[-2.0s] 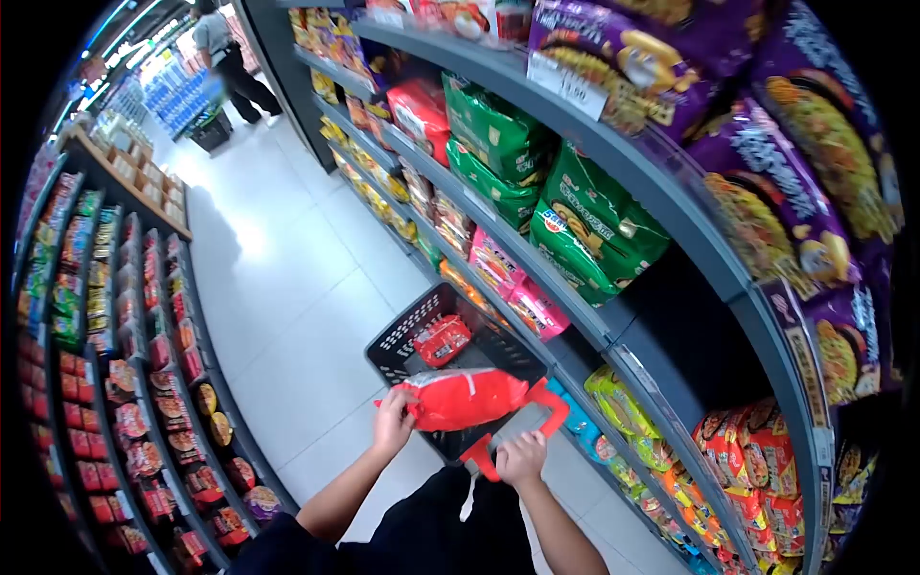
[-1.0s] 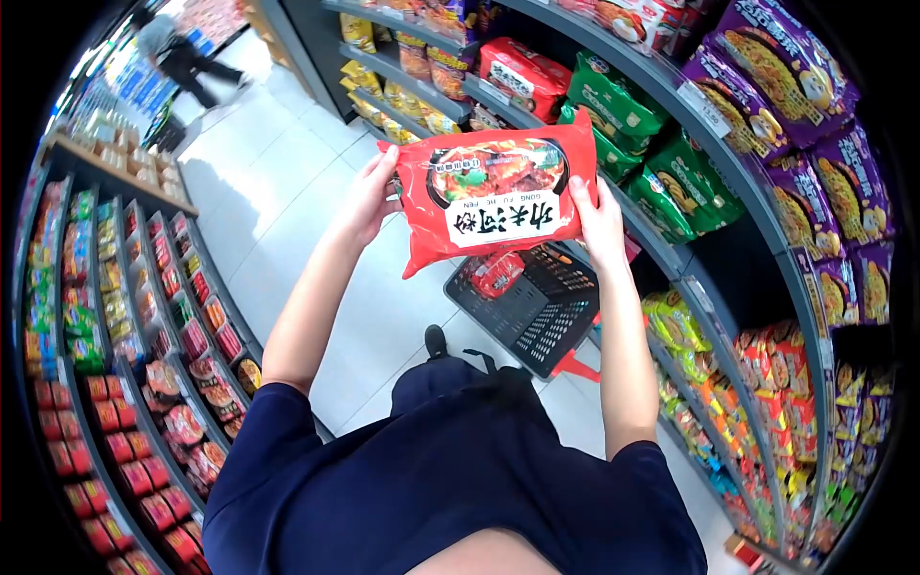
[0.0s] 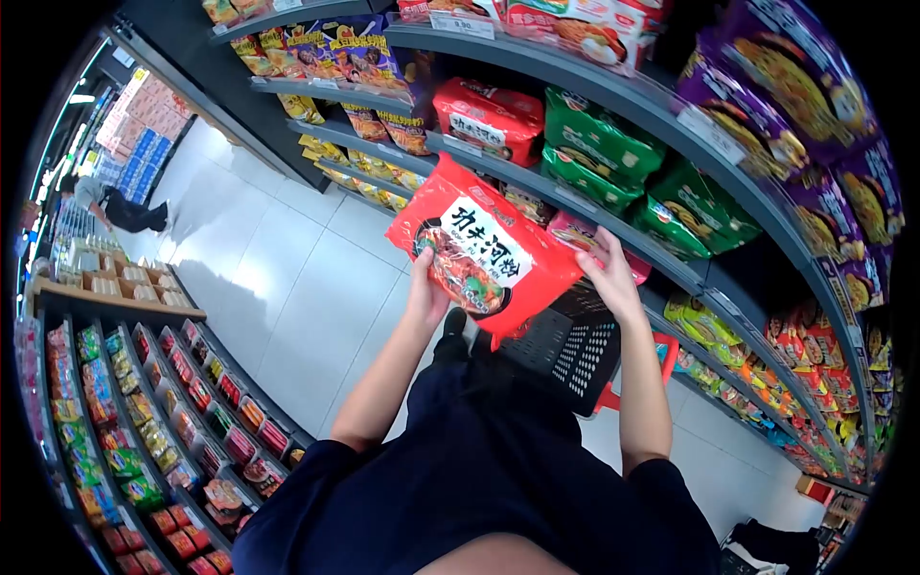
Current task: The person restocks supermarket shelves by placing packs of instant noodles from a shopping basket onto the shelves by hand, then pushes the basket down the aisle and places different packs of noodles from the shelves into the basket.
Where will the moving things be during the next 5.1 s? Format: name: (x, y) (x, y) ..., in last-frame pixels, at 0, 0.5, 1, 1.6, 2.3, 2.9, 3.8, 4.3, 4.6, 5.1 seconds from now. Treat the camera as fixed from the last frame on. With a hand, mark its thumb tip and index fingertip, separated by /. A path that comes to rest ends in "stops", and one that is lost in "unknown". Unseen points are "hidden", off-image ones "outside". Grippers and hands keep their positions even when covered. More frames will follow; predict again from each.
red Gong Fu He Fen noodle pack: (482, 252) (466, 87) (477, 95) (477, 97) (476, 89) stops
red and cream Da Tang Wang noodle multipack: (519, 311) (519, 311) (519, 311) (519, 311) (519, 311) (513, 307) (612, 308) (582, 322) (584, 334) (609, 211)
left hand: (428, 246)/(444, 235) (422, 97)/(434, 98) (445, 103)/(455, 108) (440, 107)/(438, 95) (437, 129)/(429, 114) (386, 330)/(384, 330) (566, 254)/(575, 266) (547, 272)/(552, 285) (559, 289)/(547, 291) (538, 190)/(546, 168)
right hand: (579, 253)/(601, 227) (482, 109)/(502, 96) (511, 101)/(538, 92) (512, 106)/(530, 104) (518, 384)/(522, 378) (497, 318)/(499, 325) (688, 318)/(672, 300) (616, 344)/(620, 335) (605, 357)/(602, 355) (653, 282)/(684, 252)

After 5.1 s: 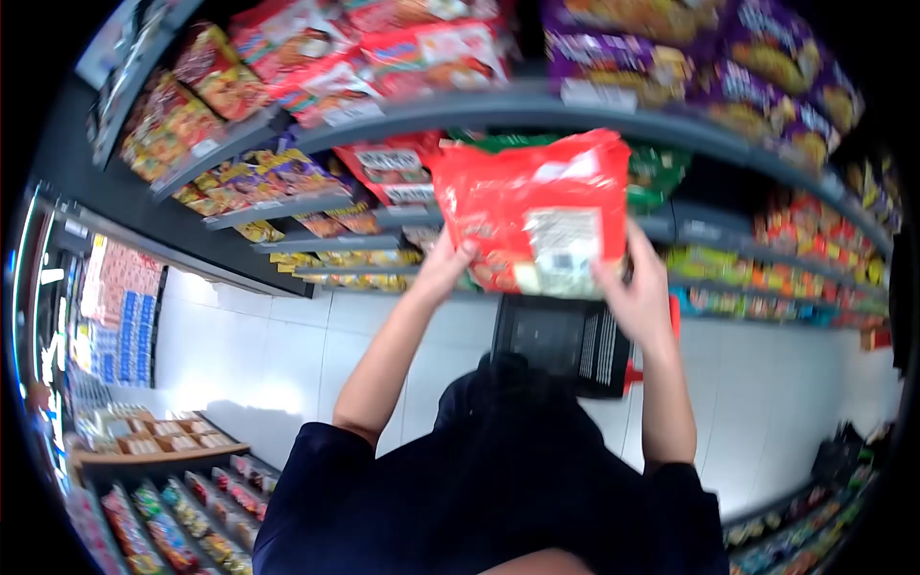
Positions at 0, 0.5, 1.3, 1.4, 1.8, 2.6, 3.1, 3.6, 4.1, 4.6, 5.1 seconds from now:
red and cream Da Tang Wang noodle multipack: (535, 216) (434, 309) (434, 281) (461, 286) (631, 405) (754, 442) (844, 415) (876, 396) hidden hidden hidden
left hand: (466, 230)/(471, 204) (391, 295)/(426, 288) (438, 268)/(468, 274) (459, 270)/(485, 279) (642, 345)/(644, 357) (743, 399)/(728, 396) (847, 388)/(833, 386) (871, 393)/(867, 376) unknown
right hand: (591, 260)/(611, 218) (481, 281)/(490, 204) (501, 292)/(510, 266) (527, 306)/(530, 283) (642, 444)/(643, 428) (763, 471)/(762, 468) (840, 437)/(839, 437) (876, 415)/(877, 412) unknown

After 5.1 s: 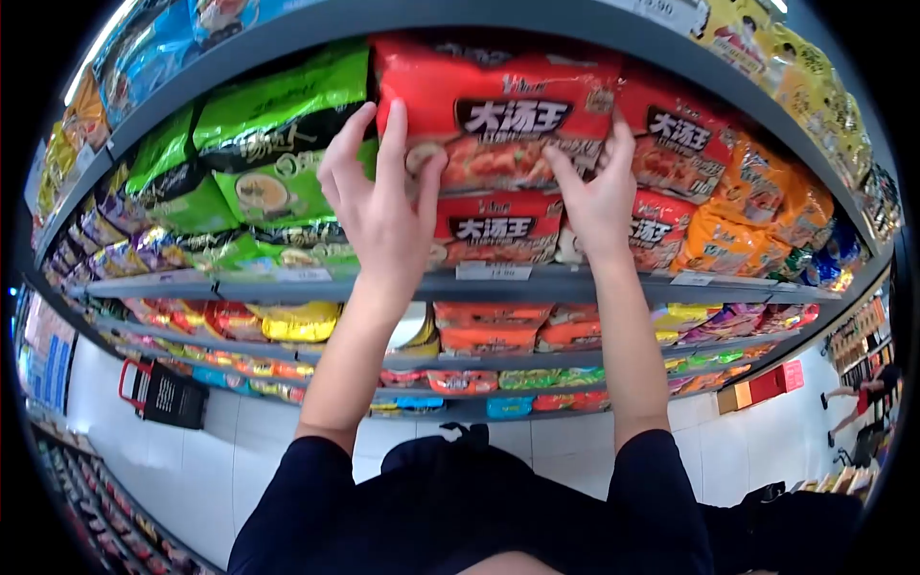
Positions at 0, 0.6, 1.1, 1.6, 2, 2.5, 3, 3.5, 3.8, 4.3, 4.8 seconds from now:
black shopping basket with red handle: (170, 395) (170, 395) (170, 395) (170, 395) (170, 395) (170, 395) (153, 392) (136, 382) (127, 377) (123, 375) (111, 374)
left hand: (423, 155)/(404, 101) (426, 356)/(437, 334) (346, 546)/(351, 550) (294, 551)/(300, 551) (256, 529)/(262, 530) (167, 465)/(171, 463) (112, 388)/(112, 391) (111, 383)/(108, 379) (104, 378)/(102, 375) (99, 377)/(98, 377) (89, 385)/(91, 379)
right hand: (547, 152)/(603, 112) (542, 146)/(588, 124) (348, 303)/(336, 294) (288, 423)/(288, 423) (329, 420)/(331, 423) (146, 384)/(146, 386) (125, 374)/(126, 375) (110, 364)/(112, 366) (104, 359)/(106, 362) (103, 363)/(105, 361) (93, 371)/(95, 371)

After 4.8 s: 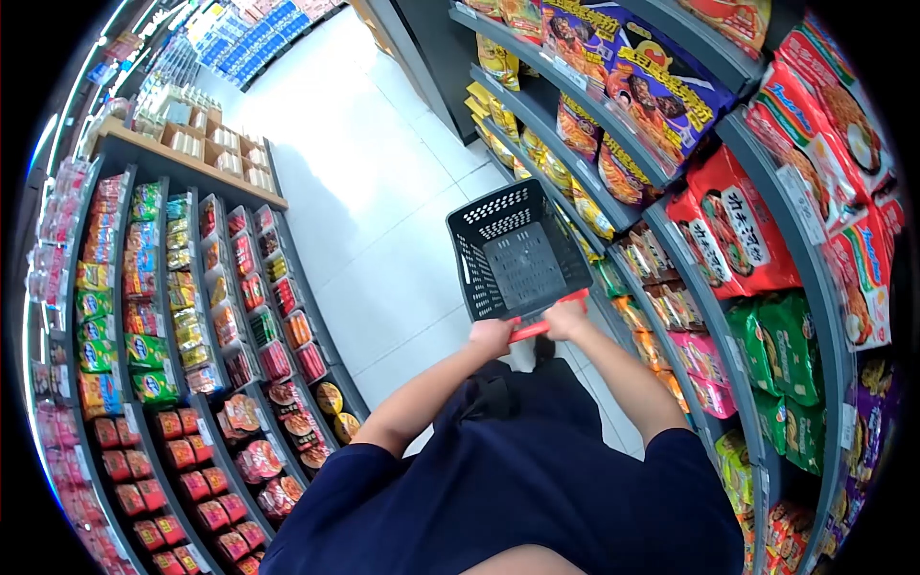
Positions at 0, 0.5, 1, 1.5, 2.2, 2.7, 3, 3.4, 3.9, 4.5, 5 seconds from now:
black shopping basket with red handle: (517, 256) (476, 243) (488, 233) (475, 203) (457, 176) (462, 182) (463, 180) (462, 184) (491, 253) (505, 236) (503, 238)
small yellow noodle bag: (497, 60) (497, 60) (497, 60) (497, 60) (497, 60) (499, 59) (479, 78) (461, 125) (494, 239) (547, 273) (538, 286)
left hand: (504, 346)/(518, 324) (395, 305)/(399, 295) (390, 212)/(397, 214) (405, 152)/(409, 157) (462, 36)/(470, 38) (481, 50)/(489, 50) (467, 60)/(474, 56) (459, 102)/(472, 107) (425, 166)/(434, 171) (416, 153)/(416, 151) (422, 154)/(421, 153)
right hand: (553, 332)/(553, 326) (428, 321)/(430, 312) (389, 245)/(397, 239) (385, 181)/(398, 178) (403, 142)/(415, 141) (414, 137)/(427, 138) (411, 136)/(425, 139) (420, 154)/(427, 190) (475, 250)/(484, 256) (529, 278)/(535, 284) (524, 304)/(522, 306)

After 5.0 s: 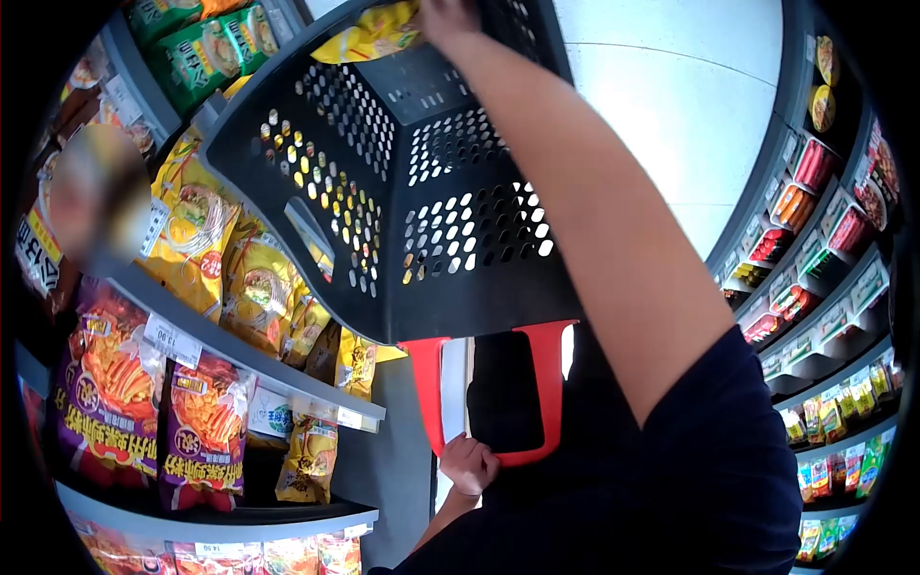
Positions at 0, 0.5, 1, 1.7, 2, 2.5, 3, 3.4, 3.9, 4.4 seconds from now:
black shopping basket with red handle: (410, 172) (399, 173) (396, 172) (363, 190) (255, 329) outside outside stops
small yellow noodle bag: (371, 34) (382, 19) (373, 26) (346, 27) stops
red and yellow luosifen noodle bag: (339, 556) (339, 556) (339, 556) (339, 556) (339, 556) (339, 556) (336, 546) (348, 555) outside outside
left hand: (485, 449)/(485, 453) (487, 460)/(489, 464) (482, 471)/(486, 474) (474, 482)/(470, 491) (471, 492)/(469, 503) outside outside outside/(372, 572) outside outside
right hand: (417, 1)/outside outside (417, 5)/outside (388, 208)/(369, 193) (553, 326)/(544, 319) (558, 244)/(557, 222) (673, 200)/(655, 180) (601, 303)/(582, 282) outside unknown

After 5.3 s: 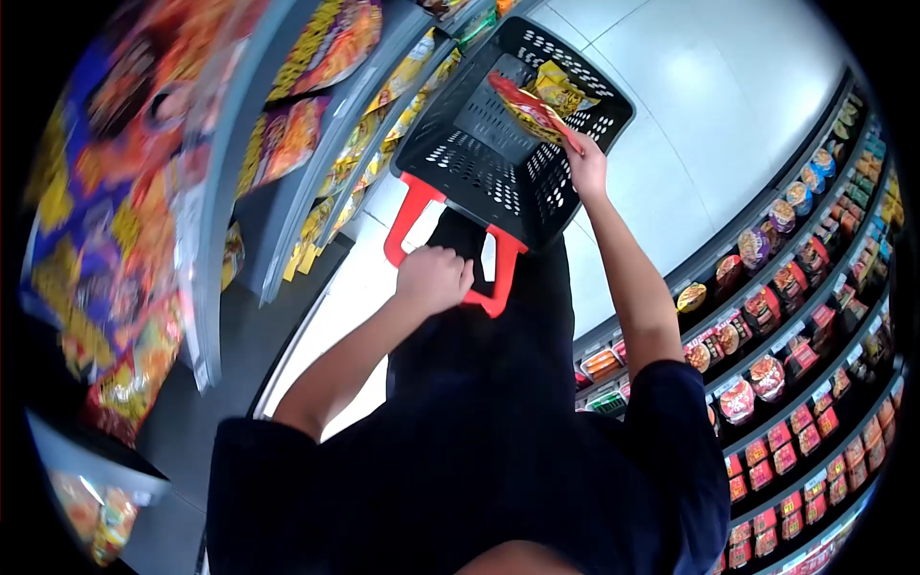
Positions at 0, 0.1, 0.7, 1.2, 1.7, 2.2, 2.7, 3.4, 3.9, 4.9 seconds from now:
black shopping basket with red handle: (510, 137) (522, 116) (578, 95) (613, 74) (599, 69) (559, 99) (539, 110) (508, 146) (509, 136) (522, 130)
red and yellow luosifen noodle bag: (535, 112) (526, 106) (555, 84) (571, 72) stops
red and yellow luosifen noodle bag: (141, 361) (141, 361) (141, 361) (141, 361) (141, 361) (141, 361) (141, 361) (141, 361) (140, 324) (158, 371)
left hand: (468, 265)/(450, 275) (477, 252)/(462, 266) (554, 169)/(540, 174) (584, 123)/(563, 137) (428, 226)/(436, 231) (349, 283)/(357, 278) (308, 269)/(317, 257) (171, 399)/(168, 397) (151, 377)/(151, 372) (181, 401)/(174, 406)
right hand: (566, 139)/(566, 129) (556, 127)/(554, 117) (605, 75)/(607, 73) (591, 143)/(573, 151) (563, 166)/(575, 150) (533, 205)/(541, 195) (540, 198)/(544, 192) (533, 233)/(531, 217) (543, 222)/(542, 210) (527, 236)/(532, 213)

